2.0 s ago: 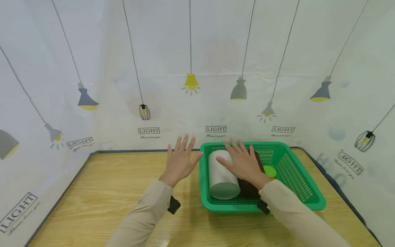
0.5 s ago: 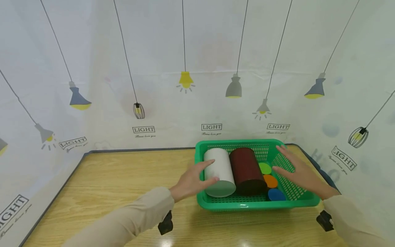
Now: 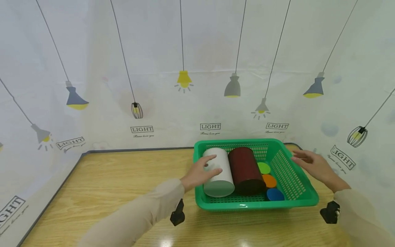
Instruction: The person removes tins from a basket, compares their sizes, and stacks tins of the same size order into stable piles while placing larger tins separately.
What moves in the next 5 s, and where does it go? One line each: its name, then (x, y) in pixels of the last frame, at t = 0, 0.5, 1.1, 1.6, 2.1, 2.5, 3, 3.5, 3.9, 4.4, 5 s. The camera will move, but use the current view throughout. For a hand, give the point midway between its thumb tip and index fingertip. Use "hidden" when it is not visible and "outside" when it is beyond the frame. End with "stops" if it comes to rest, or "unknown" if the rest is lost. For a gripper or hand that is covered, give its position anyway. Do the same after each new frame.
right hand: (289, 154) (291, 158) (291, 162) stops

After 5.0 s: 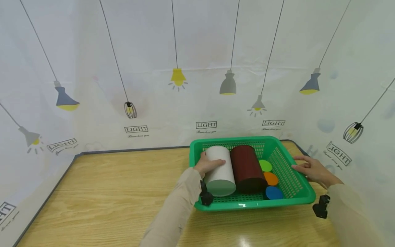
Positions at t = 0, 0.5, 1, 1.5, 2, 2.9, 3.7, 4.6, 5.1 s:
large white tin: (220, 171) (222, 166) (219, 164) (213, 167) (188, 163) (125, 157) (112, 163) (111, 166) (114, 167)
left hand: (214, 154) (214, 149) (211, 145) (204, 146) (178, 145) (114, 146) (104, 155) (108, 156) (112, 159)

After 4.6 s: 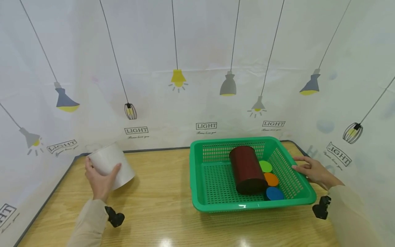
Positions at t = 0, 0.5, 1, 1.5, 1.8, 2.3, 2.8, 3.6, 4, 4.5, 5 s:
left hand: (108, 158) (113, 160) (112, 164) (114, 168) (114, 169) (114, 169) (103, 169) (127, 152) (169, 149) (207, 150) (226, 145)

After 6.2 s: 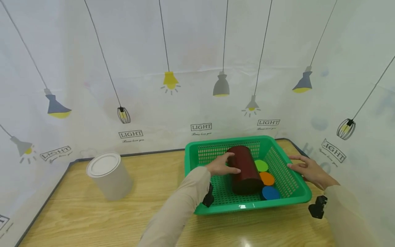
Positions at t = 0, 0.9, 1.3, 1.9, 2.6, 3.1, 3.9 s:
large dark red tin: (244, 170) (240, 170) (238, 170) (238, 171) (232, 171) (226, 171) (221, 172)
left hand: (235, 160) (233, 160) (230, 160) (231, 160) (223, 158) (219, 158) (217, 155)

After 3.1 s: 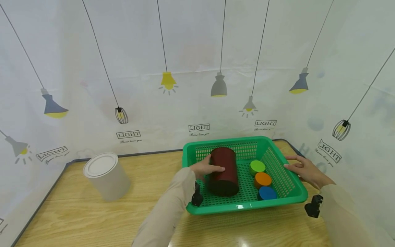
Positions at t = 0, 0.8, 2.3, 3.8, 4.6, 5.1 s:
large dark red tin: (223, 172) (219, 172) (215, 173) (194, 150) (158, 173) (142, 190)
left hand: (217, 159) (215, 155) (213, 156) (184, 137) (149, 160) (134, 181)

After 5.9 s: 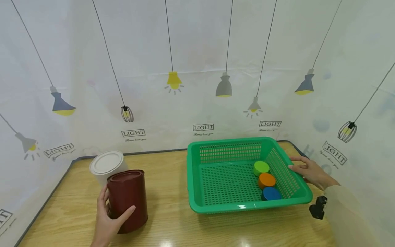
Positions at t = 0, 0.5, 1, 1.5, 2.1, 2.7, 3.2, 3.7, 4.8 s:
large dark red tin: (128, 201) (118, 206) (108, 209) (106, 205) (106, 202) stops
left hand: (124, 191) (111, 197) (105, 202) (102, 200) (103, 198) (96, 198) (76, 198) (109, 176) (223, 164)

